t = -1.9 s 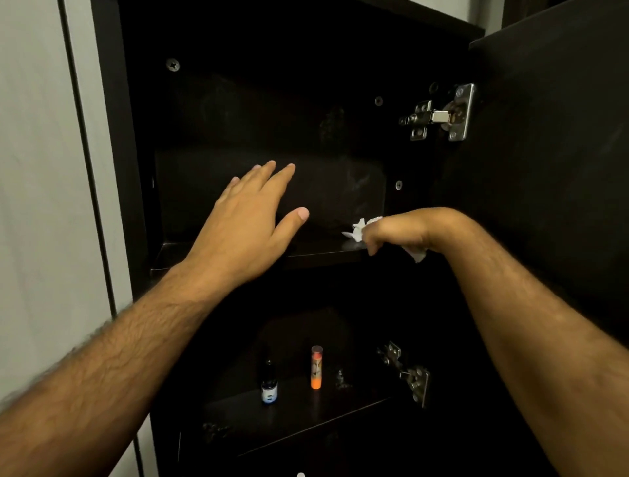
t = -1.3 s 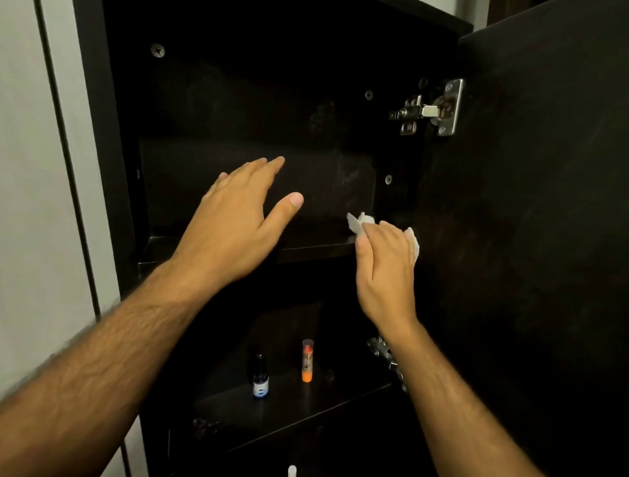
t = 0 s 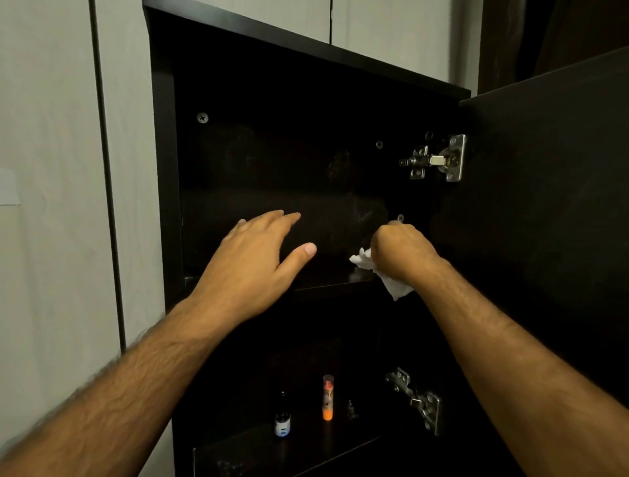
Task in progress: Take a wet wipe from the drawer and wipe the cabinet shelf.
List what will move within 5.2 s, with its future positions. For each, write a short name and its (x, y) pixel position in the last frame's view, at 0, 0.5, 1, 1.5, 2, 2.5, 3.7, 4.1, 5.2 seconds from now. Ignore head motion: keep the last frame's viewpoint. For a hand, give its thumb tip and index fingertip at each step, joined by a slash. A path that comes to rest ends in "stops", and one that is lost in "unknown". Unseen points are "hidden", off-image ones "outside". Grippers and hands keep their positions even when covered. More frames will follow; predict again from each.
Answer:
white wet wipe: (377, 269) (365, 232) (361, 251) (371, 172) (369, 233) (373, 193) (359, 174) (329, 141) (312, 211)
left hand: (314, 242)/(299, 206) (334, 224)/(316, 192) (346, 223)/(328, 194) (343, 216)/(329, 191) (335, 211)/(321, 193) (328, 209)/(315, 190) (312, 200)/(296, 162) (308, 190)/(293, 151) (299, 197)/(284, 162)
right hand: (377, 251)/(378, 251) (380, 217)/(374, 222) (365, 249)/(371, 246) (341, 195)/(368, 177) (378, 233)/(379, 230) (332, 206)/(370, 196) (335, 196)/(356, 167) (307, 172)/(326, 133) (320, 199)/(324, 198)

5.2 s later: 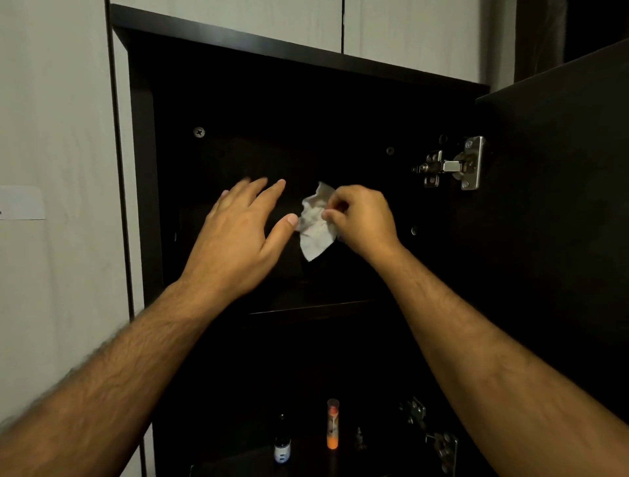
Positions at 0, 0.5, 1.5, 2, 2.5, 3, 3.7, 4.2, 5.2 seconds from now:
white wet wipe: (316, 223) (332, 198) (362, 230) (351, 258) (316, 259) (286, 258) (309, 249) (263, 222) (294, 156)
left hand: (291, 211)/(279, 174) (283, 216)/(270, 182) (288, 239)/(273, 208) (281, 238)/(272, 208) (261, 239)/(261, 187) (227, 216)/(194, 139) (216, 198)/(183, 120) (218, 184)/(181, 100) (194, 164)/(130, 84)
right hand: (324, 210)/(328, 209) (346, 193)/(351, 190) (364, 232)/(365, 222) (354, 251)/(354, 249) (311, 264)/(322, 264) (288, 259)/(289, 255) (302, 234)/(302, 229) (268, 229)/(262, 223) (278, 180)/(308, 138)

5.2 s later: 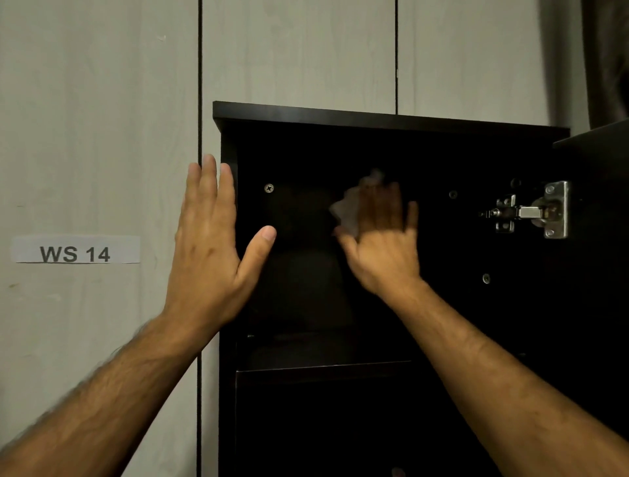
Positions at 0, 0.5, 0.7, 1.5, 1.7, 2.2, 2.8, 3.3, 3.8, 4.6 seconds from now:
white wet wipe: (354, 205) (316, 188) (282, 190) (281, 303) (313, 228) (268, 301) (292, 280) (313, 307) (295, 317) (389, 231)
left hand: (269, 224)/(221, 159) (262, 219)/(219, 160) (260, 218)/(219, 161) (250, 213)/(218, 159) (248, 214)/(217, 160) (248, 218)/(218, 164) (249, 219)/(217, 167) (274, 238)/(235, 177) (287, 248)/(249, 185) (289, 253)/(250, 189)
right hand: (338, 229)/(366, 187) (286, 212)/(325, 169) (264, 221)/(291, 173) (282, 303)/(270, 281) (310, 233)/(316, 228) (266, 283)/(256, 276) (292, 267)/(289, 260) (312, 301)/(310, 297) (303, 323)/(304, 317) (396, 221)/(388, 211)

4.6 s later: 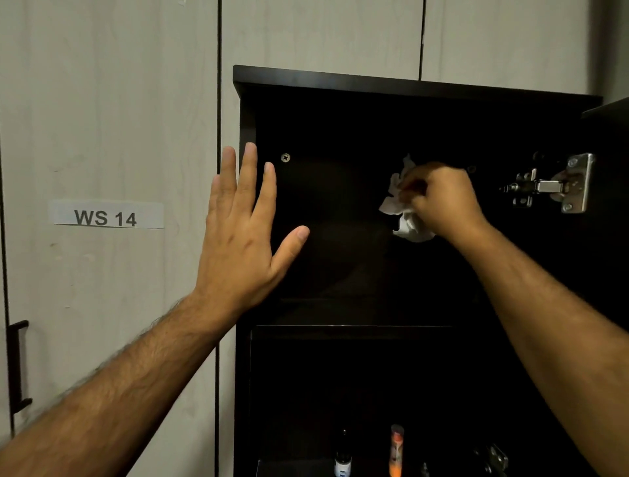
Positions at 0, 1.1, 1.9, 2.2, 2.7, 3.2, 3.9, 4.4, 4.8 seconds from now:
white wet wipe: (403, 205) (353, 289) (270, 294) (268, 294) (256, 322) (248, 273) (260, 200) (261, 177) (261, 173)
left hand: (304, 218)/(268, 155) (281, 242)/(240, 186) (243, 233)/(214, 176) (242, 237)/(218, 181) (217, 233)/(206, 182) (212, 214)/(204, 168) (227, 189)/(215, 144) (196, 177)/(186, 127) (204, 185)/(194, 139)
right hand: (411, 194)/(403, 185) (353, 293)/(356, 295) (283, 301)/(267, 289) (271, 298)/(260, 292) (226, 299)/(243, 268) (281, 224)/(259, 219) (291, 161)/(259, 162) (290, 130)/(268, 136) (291, 149)/(261, 140)

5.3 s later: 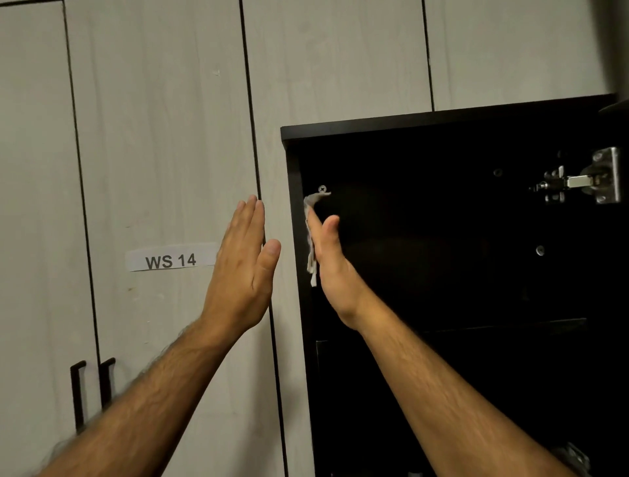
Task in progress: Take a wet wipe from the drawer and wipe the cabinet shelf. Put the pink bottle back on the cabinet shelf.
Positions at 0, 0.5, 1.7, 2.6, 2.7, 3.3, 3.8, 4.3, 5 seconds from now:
white wet wipe: (312, 236) (321, 315) (550, 329) (354, 349) (335, 350) (290, 404) outside outside outside
left hand: (273, 239)/(259, 200) (298, 245)/(283, 208) (302, 292)/(288, 251) (292, 355)/(266, 307) (286, 357)/(262, 309) (265, 425)/(250, 366) outside outside outside
right hand: (326, 220)/(300, 201) (304, 329)/(323, 335) (577, 328)/(566, 325) (363, 349)/(361, 353) (345, 352)/(342, 353) (299, 403)/(297, 395) outside outside outside

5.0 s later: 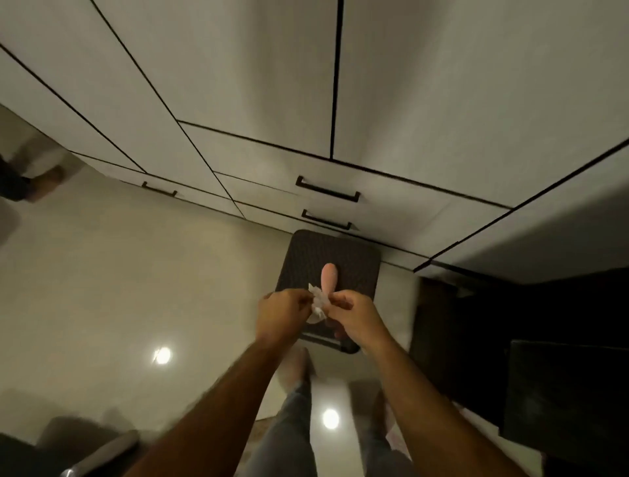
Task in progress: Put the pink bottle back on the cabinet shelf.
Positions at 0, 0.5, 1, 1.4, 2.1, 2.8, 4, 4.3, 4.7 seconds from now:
white wet wipe: (317, 303) (299, 291) (312, 283) (323, 291) (323, 291) (323, 291) (323, 291) hidden hidden
pink bottle: (329, 280) (329, 280) (329, 280) (329, 281) (347, 258) (462, 322) hidden hidden hidden
left hand: (312, 300)/(316, 300) (292, 284)/(293, 289) (304, 275)/(306, 269) (318, 268)/(319, 273) (340, 254)/(339, 245) (450, 329)/(434, 290) unknown
right hand: (322, 304)/(323, 300) (328, 300)/(329, 299) (336, 283)/(341, 281) (333, 278)/(339, 278) (351, 257)/(354, 253) (480, 330)/(480, 313) unknown

